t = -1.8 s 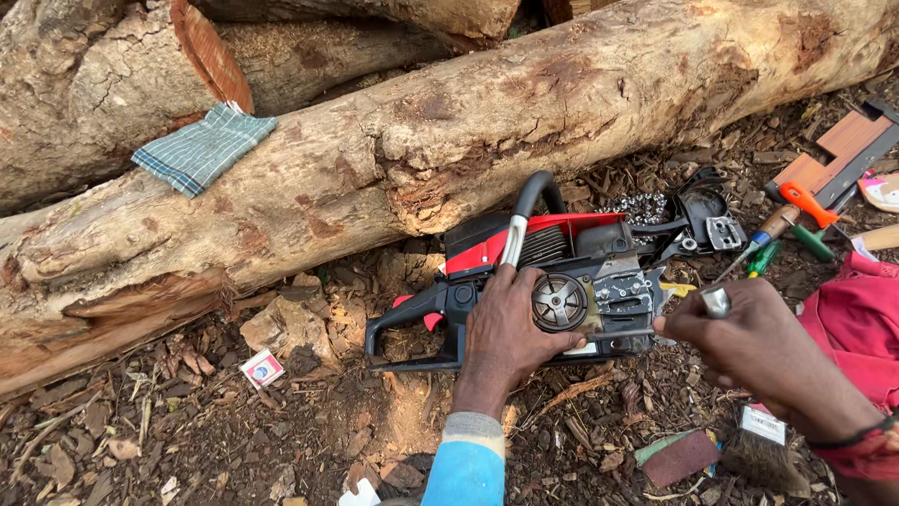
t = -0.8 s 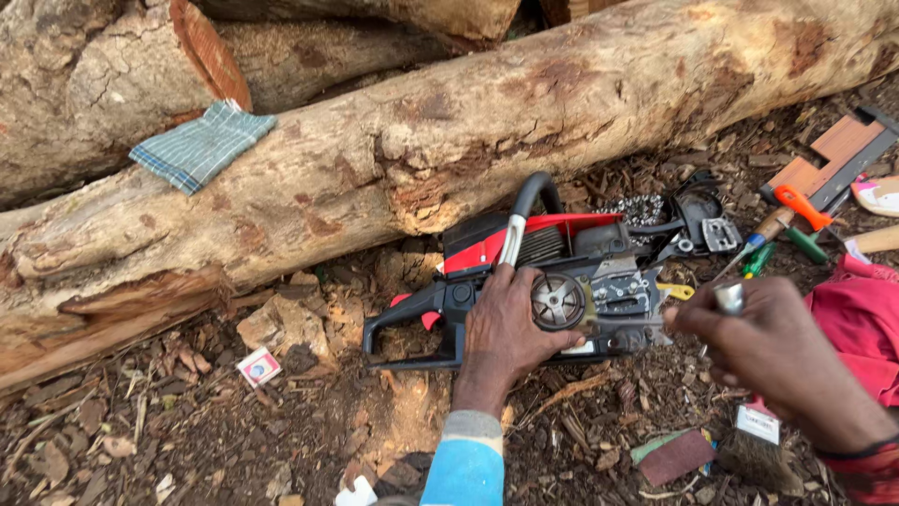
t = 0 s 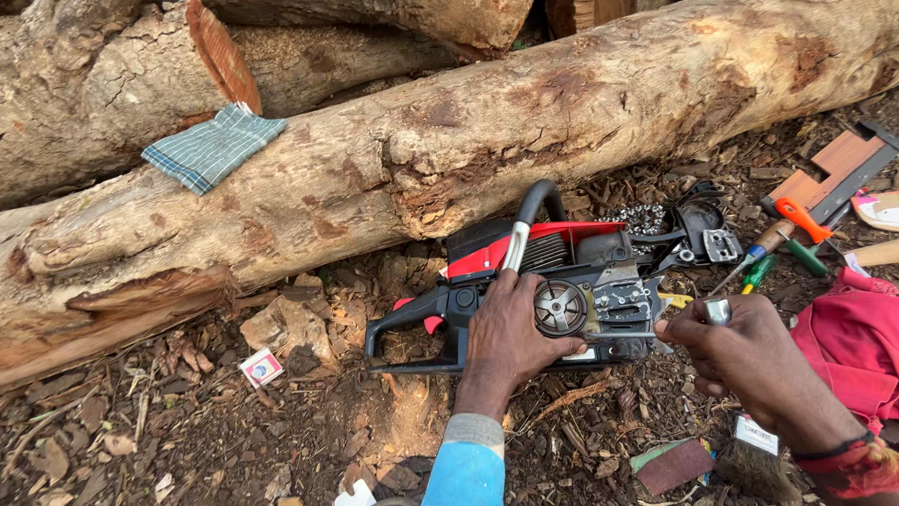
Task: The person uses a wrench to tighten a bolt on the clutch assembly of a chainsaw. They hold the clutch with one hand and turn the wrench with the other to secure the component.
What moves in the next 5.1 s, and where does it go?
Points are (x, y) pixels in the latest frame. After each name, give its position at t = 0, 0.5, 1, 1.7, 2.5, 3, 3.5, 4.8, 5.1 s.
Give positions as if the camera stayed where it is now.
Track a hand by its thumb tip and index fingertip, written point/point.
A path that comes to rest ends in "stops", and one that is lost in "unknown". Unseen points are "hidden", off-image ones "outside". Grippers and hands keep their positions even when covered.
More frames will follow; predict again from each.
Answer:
metal T-shaped socket wrench: (657, 333) (681, 328) (667, 331) (683, 323) (655, 345) (630, 375) (601, 361) (614, 339) (617, 338)
left hand: (582, 357)/(537, 288) (583, 353)/(539, 284) (578, 357)/(541, 287) (579, 352)/(539, 286) (579, 354)/(540, 286) (536, 342)/(525, 290) (555, 341)/(533, 285) stops
right hand: (676, 326)/(678, 342) (682, 324)/(691, 339) (670, 329)/(684, 344) (681, 320)/(687, 334) (663, 343)/(674, 356) (636, 390)/(633, 364) (643, 425)/(602, 350) (667, 355)/(609, 322) (674, 348)/(629, 329)

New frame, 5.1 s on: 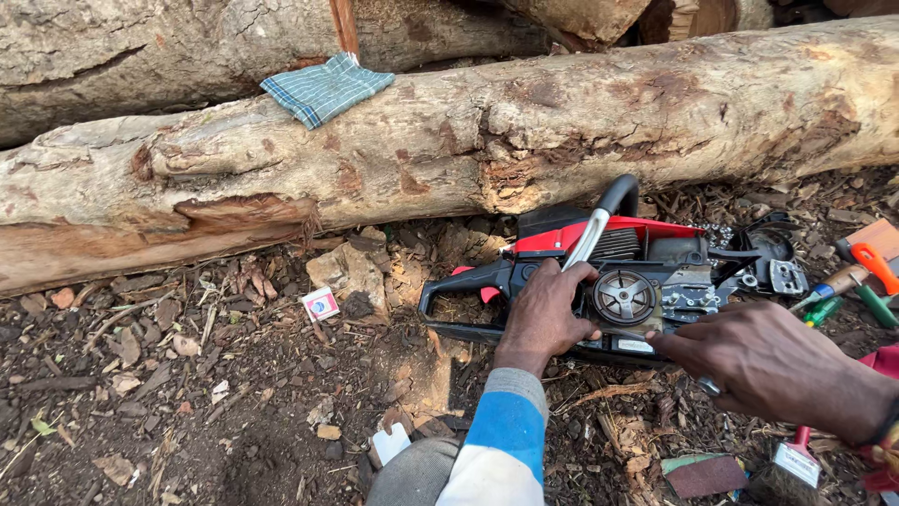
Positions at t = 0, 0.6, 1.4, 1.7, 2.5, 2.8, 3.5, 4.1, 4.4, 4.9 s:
metal T-shaped socket wrench: (660, 349) (654, 342) (646, 361) (641, 368) (643, 360) (622, 360) (624, 351) (617, 349) (614, 348) (610, 345)
left hand: (600, 342)/(594, 279) (595, 341)/(590, 279) (596, 344)/(592, 280) (592, 340)/(590, 279) (599, 338)/(595, 277) (599, 335)/(596, 275) (607, 329)/(607, 273) (600, 335)/(603, 275) (595, 316)/(607, 274) (592, 311)/(614, 271)
right hand: (719, 368)/(675, 342) (713, 359)/(658, 338) (693, 389)/(660, 361) (683, 406)/(647, 355) (675, 408)/(642, 343) (641, 418)/(636, 360) (630, 405)/(638, 357) (633, 384)/(626, 344) (624, 389)/(621, 350) (619, 394)/(616, 347)

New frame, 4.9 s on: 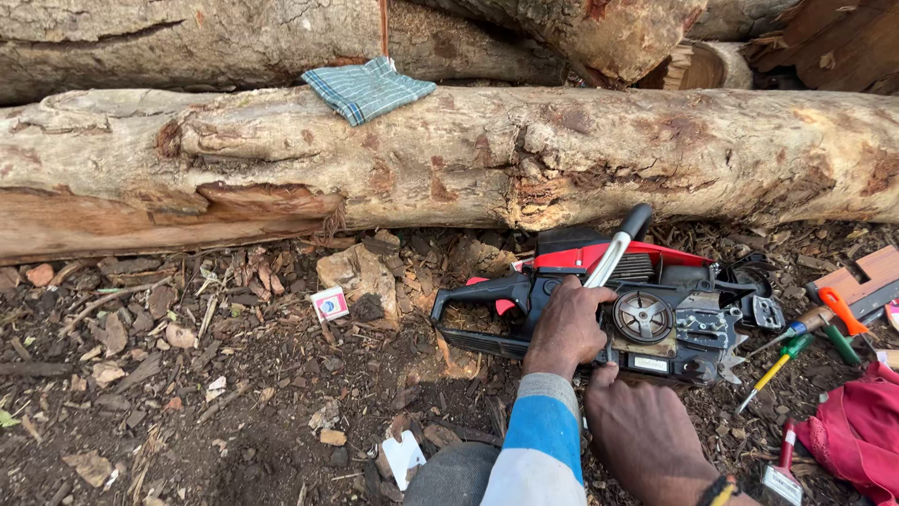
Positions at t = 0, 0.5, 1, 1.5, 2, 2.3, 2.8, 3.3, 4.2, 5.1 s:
metal T-shaped socket wrench: (608, 365) (611, 354) (624, 363) (609, 357) (642, 385) (641, 386) (650, 378) (643, 378) (635, 375) (639, 372)
left hand: (591, 332)/(614, 295) (595, 333)/(615, 295) (596, 332)/(617, 295) (597, 334)/(613, 293) (589, 326)/(609, 293) (590, 329)/(607, 295) (592, 346)/(608, 295) (611, 352)/(611, 295) stops
right hand: (617, 413)/(614, 367) (618, 405)/(618, 364) (631, 399)/(627, 356) (625, 410)/(615, 355) (634, 395)/(631, 374) (645, 415)/(643, 376) (682, 434)/(647, 363) (663, 429)/(647, 369) (659, 421)/(642, 364) (664, 426)/(644, 366)

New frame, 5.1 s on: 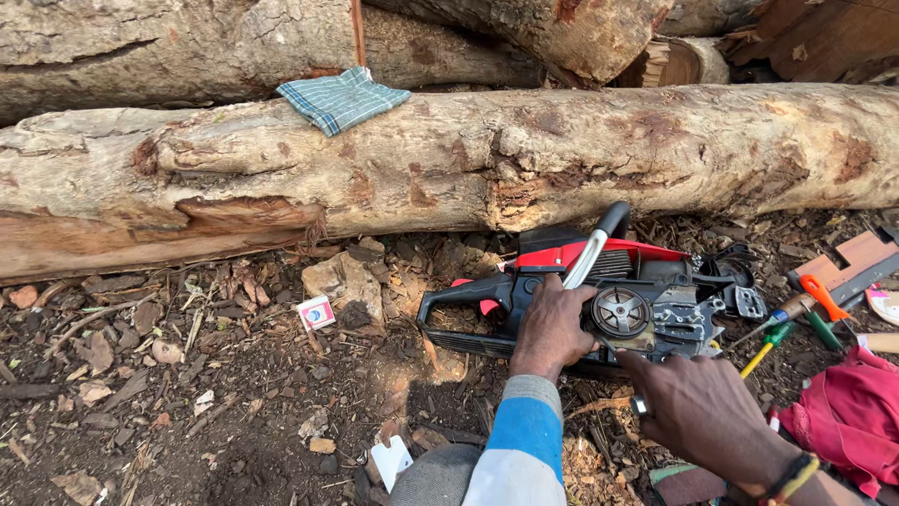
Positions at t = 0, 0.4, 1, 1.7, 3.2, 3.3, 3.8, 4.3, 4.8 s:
metal T-shaped socket wrench: (625, 367) (624, 373) (617, 373) (649, 378) (613, 384) (604, 383) (607, 382) (619, 375) (610, 377)
left hand: (598, 351)/(594, 292) (596, 353)/(592, 291) (590, 356)/(585, 292) (579, 354)/(577, 293) (558, 360)/(552, 297) (553, 363)/(546, 298) (550, 362)/(545, 297) (565, 358)/(561, 293) (560, 362)/(552, 295)
right hand: (651, 419)/(630, 360) (651, 414)/(622, 351) (648, 418)/(619, 356) (686, 437)/(639, 359) (630, 407)/(609, 379) (627, 418)/(604, 378) (641, 451)/(613, 378) (651, 428)/(631, 378) (640, 440)/(615, 370)

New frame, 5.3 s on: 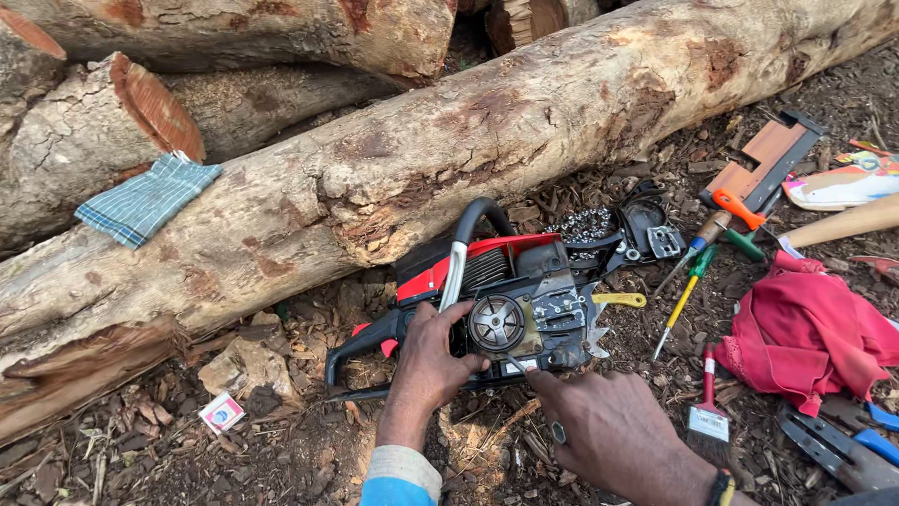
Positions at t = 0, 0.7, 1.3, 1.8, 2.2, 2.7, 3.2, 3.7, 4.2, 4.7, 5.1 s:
metal T-shaped socket wrench: (531, 378) (542, 371) (545, 371) (548, 375) (548, 372) (539, 376) (538, 380) (575, 376) (597, 351) (848, 230) (721, 274)
right hand: (574, 436)/(540, 373) (573, 411)/(540, 366) (567, 399)/(545, 364) (569, 394)/(547, 363) (566, 395)/(547, 364) (546, 418)/(538, 374) (567, 411)/(542, 375) (584, 389)/(569, 372) (601, 366)/(595, 355) (857, 237)/(858, 242) (748, 285)/(733, 280)

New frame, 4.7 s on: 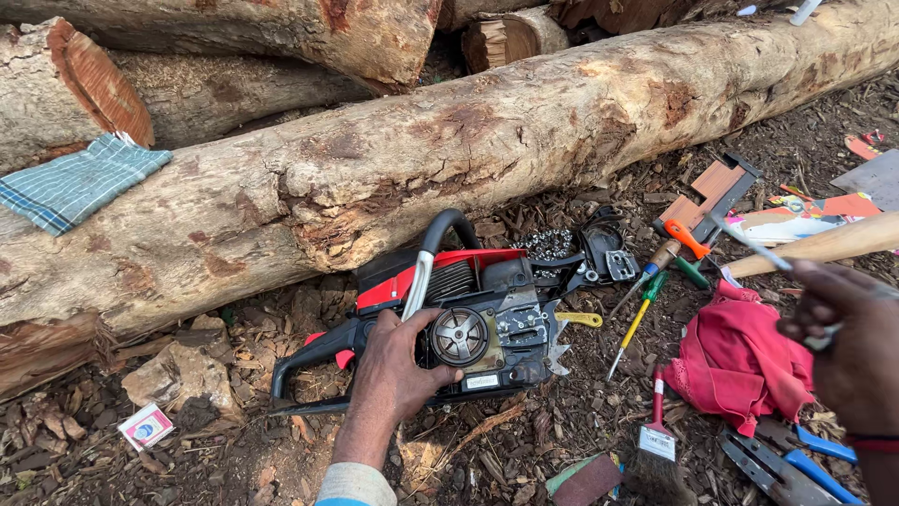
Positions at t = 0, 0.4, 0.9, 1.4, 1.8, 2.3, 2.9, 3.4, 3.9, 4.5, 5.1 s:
metal T-shaped socket wrench: (781, 264) (671, 298) (687, 292) (664, 302) (646, 310) (623, 320) (584, 349) (568, 346) (551, 357) (536, 366) (550, 304)
left hand: (463, 386)/(437, 318) (458, 385)/(434, 314) (460, 387)/(434, 312) (460, 386)/(435, 311) (460, 387)/(434, 311) (462, 389)/(436, 314) (465, 387)/(437, 316) (467, 382)/(435, 319) (466, 385)/(433, 321) (467, 383)/(435, 317) (500, 380)/(469, 306)
right hand: (789, 270)/(789, 275) (695, 310)/(682, 304) (707, 304)/(694, 296) (860, 299)/(864, 311) (866, 299)/(849, 309) (668, 304)/(631, 319) (595, 344)/(608, 362) (560, 341)/(571, 367) (549, 349)/(559, 375) (538, 366)/(546, 374) (584, 279)/(567, 288)

